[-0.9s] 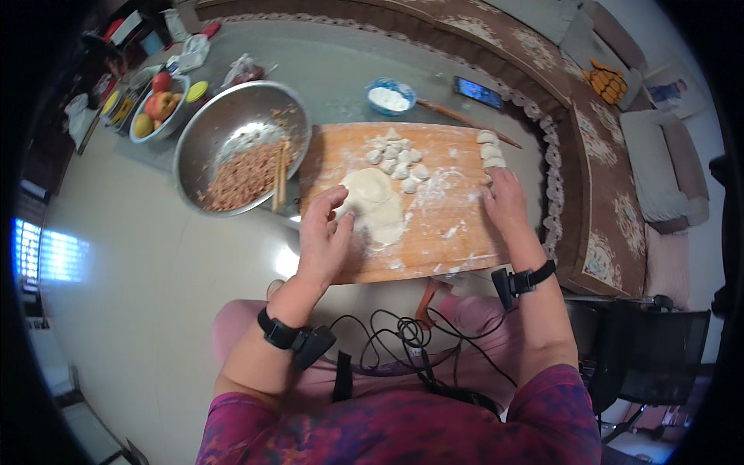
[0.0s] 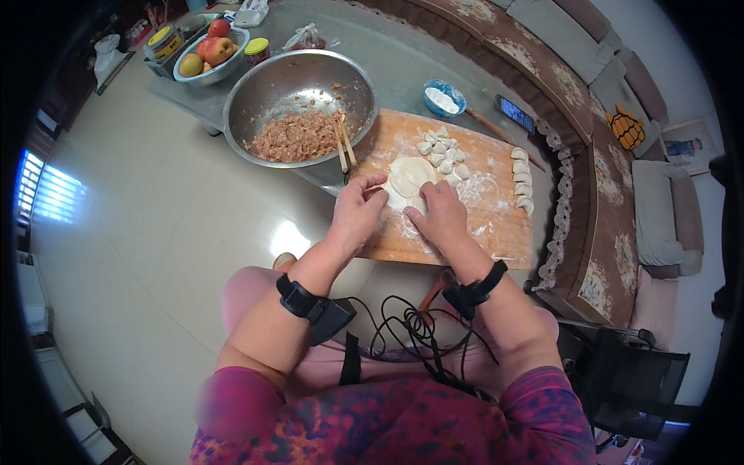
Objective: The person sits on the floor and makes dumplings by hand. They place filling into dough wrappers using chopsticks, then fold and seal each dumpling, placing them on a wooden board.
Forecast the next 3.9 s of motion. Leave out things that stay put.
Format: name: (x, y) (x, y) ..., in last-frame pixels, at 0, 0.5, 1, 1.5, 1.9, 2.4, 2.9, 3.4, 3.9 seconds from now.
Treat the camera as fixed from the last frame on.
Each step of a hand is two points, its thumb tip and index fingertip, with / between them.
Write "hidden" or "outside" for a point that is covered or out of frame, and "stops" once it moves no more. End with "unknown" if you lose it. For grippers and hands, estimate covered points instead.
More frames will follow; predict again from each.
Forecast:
round dough wrapper: (416, 207) (412, 210) (413, 221) (351, 217) (264, 212) (177, 162) (175, 151) (179, 153) (175, 162)
pair of wooden chopsticks: (344, 143) (344, 143) (344, 143) (344, 143) (337, 134) (363, 112) (375, 110) (370, 126) (368, 131)
left hand: (385, 194)/(384, 181) (380, 199)/(381, 186) (385, 197)/(385, 187) (345, 189)/(374, 191) (270, 201)/(293, 186) (191, 158)/(209, 137) (183, 146)/(191, 133) (186, 147)/(193, 136) (183, 154)/(189, 143)
right hand: (415, 211)/(426, 199) (417, 220)/(423, 216) (420, 234)/(423, 233) (377, 191)/(375, 177) (288, 149)/(294, 139) (293, 83)/(311, 82) (314, 82)/(324, 90) (309, 96)/(314, 103) (301, 106)/(306, 112)

